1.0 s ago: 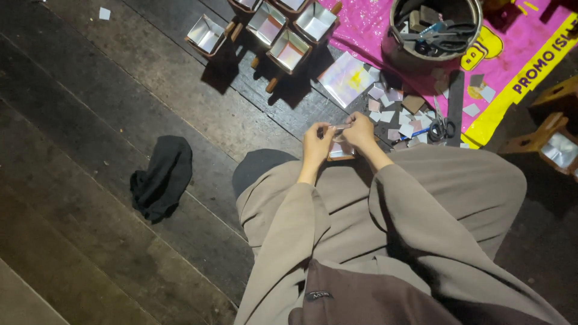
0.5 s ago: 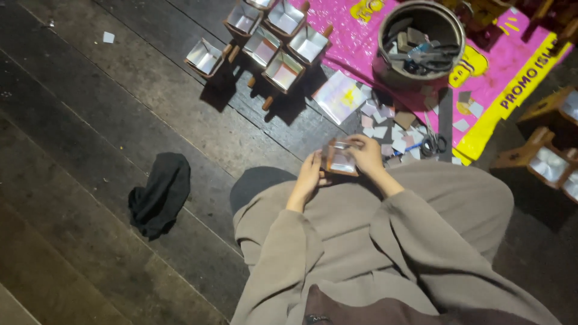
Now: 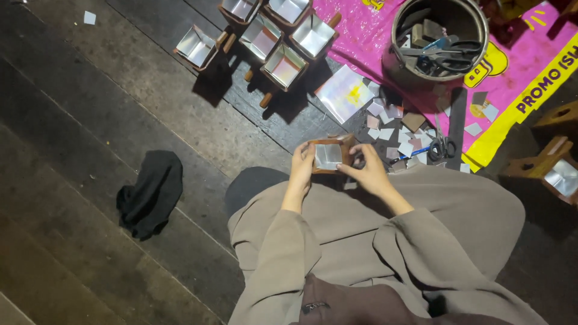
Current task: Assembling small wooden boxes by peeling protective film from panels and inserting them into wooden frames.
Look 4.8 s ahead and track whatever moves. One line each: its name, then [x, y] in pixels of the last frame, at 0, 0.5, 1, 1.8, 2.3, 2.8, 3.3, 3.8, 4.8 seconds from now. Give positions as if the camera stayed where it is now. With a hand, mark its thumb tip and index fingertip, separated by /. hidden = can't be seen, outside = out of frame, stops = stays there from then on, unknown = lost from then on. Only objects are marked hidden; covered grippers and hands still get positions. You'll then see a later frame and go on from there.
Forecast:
small wooden box with silver lining: [331, 156] [336, 154] [348, 146] [349, 150] [347, 174] [337, 171] [336, 169] [343, 171] [342, 177]
left hand: [314, 142]/[310, 141] [327, 147]/[316, 140] [339, 145]/[326, 138] [339, 164]/[326, 141] [360, 193]/[326, 164] [355, 186]/[321, 164] [355, 184]/[320, 165] [349, 151]/[343, 148] [331, 166]/[332, 159]
right hand: [340, 167]/[353, 153] [348, 152]/[356, 138] [359, 142]/[362, 132] [371, 159]/[372, 140] [352, 173]/[366, 157] [349, 167]/[354, 163] [342, 166]/[349, 155] [345, 159]/[351, 149] [352, 161]/[353, 159]

